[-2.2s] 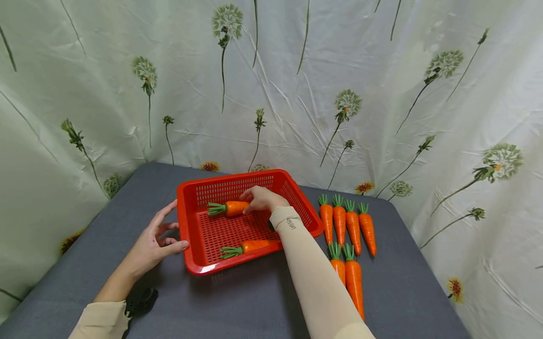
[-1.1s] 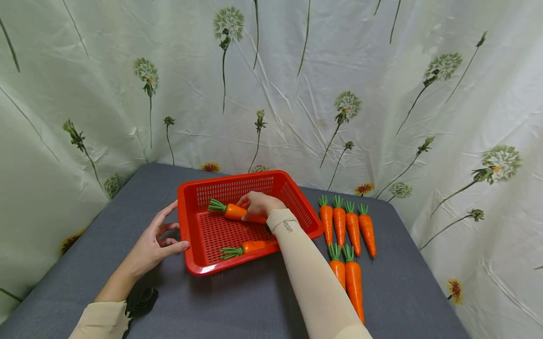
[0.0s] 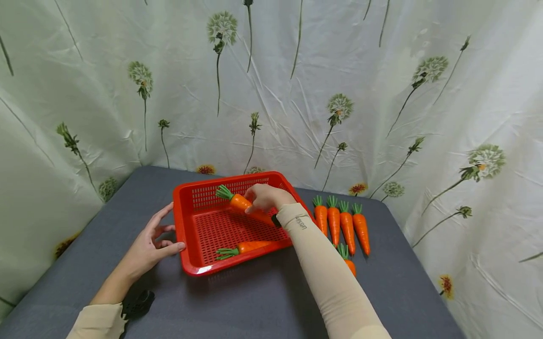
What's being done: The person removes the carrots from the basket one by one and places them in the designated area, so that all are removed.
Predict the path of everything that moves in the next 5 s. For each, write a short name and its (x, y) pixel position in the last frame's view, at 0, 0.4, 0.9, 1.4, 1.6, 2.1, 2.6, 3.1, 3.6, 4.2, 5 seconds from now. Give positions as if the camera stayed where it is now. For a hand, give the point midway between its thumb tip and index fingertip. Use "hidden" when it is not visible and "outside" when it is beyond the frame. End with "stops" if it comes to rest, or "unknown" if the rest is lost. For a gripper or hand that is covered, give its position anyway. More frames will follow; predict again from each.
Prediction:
orange toy carrot with green top: (247, 206) (254, 202) (269, 196) (282, 192) (286, 192) (298, 195) (314, 203) (324, 211) (336, 220) (350, 233) (365, 251)
right hand: (242, 207) (249, 203) (263, 196) (277, 192) (281, 191) (294, 196) (310, 202) (322, 211) (335, 221) (348, 233) (365, 250)

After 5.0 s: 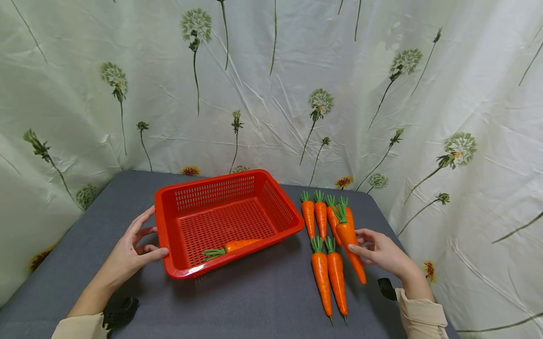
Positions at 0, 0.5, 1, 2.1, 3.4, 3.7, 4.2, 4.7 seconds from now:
orange toy carrot with green top: (350, 243) (355, 257) (355, 269) (354, 276) (346, 246) stops
right hand: (349, 243) (354, 257) (354, 268) (353, 275) (358, 269) (358, 260) (344, 232) (307, 210)

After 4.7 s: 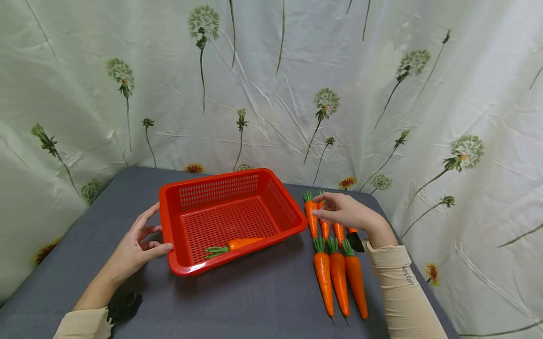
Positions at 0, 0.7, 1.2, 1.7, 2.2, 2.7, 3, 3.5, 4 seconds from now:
orange toy carrot with green top: (240, 244) (240, 244) (240, 244) (240, 244) (240, 244) (239, 243) (235, 238) (220, 228) (213, 226)
right hand: (311, 210) (260, 208) (247, 217) (244, 221) (241, 222) (237, 224) (235, 219) (230, 215) (224, 213)

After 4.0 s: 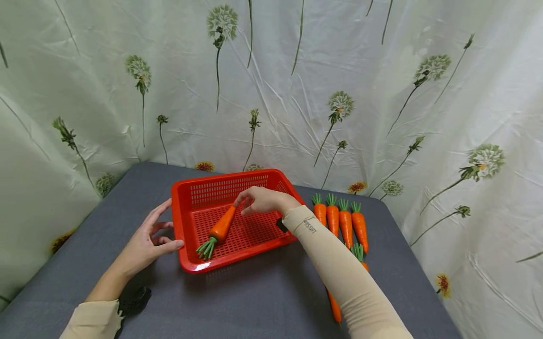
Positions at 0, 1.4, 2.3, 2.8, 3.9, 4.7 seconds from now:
orange toy carrot with green top: (223, 225) (222, 224) (225, 228) (227, 229) (235, 214) (246, 200)
right hand: (235, 212) (221, 217) (224, 227) (228, 229) (235, 217) (245, 207)

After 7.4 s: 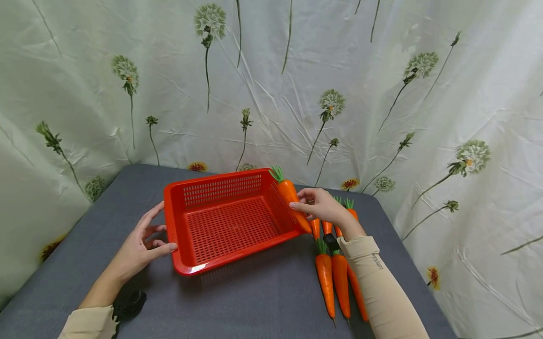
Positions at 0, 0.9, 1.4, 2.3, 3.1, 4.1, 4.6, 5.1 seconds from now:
orange toy carrot with green top: (292, 200) (318, 211) (334, 218) (357, 231) (370, 251) (376, 278) (375, 286) (372, 286)
right hand: (292, 205) (318, 217) (334, 223) (357, 236) (368, 255) (374, 281) (375, 291) (373, 288)

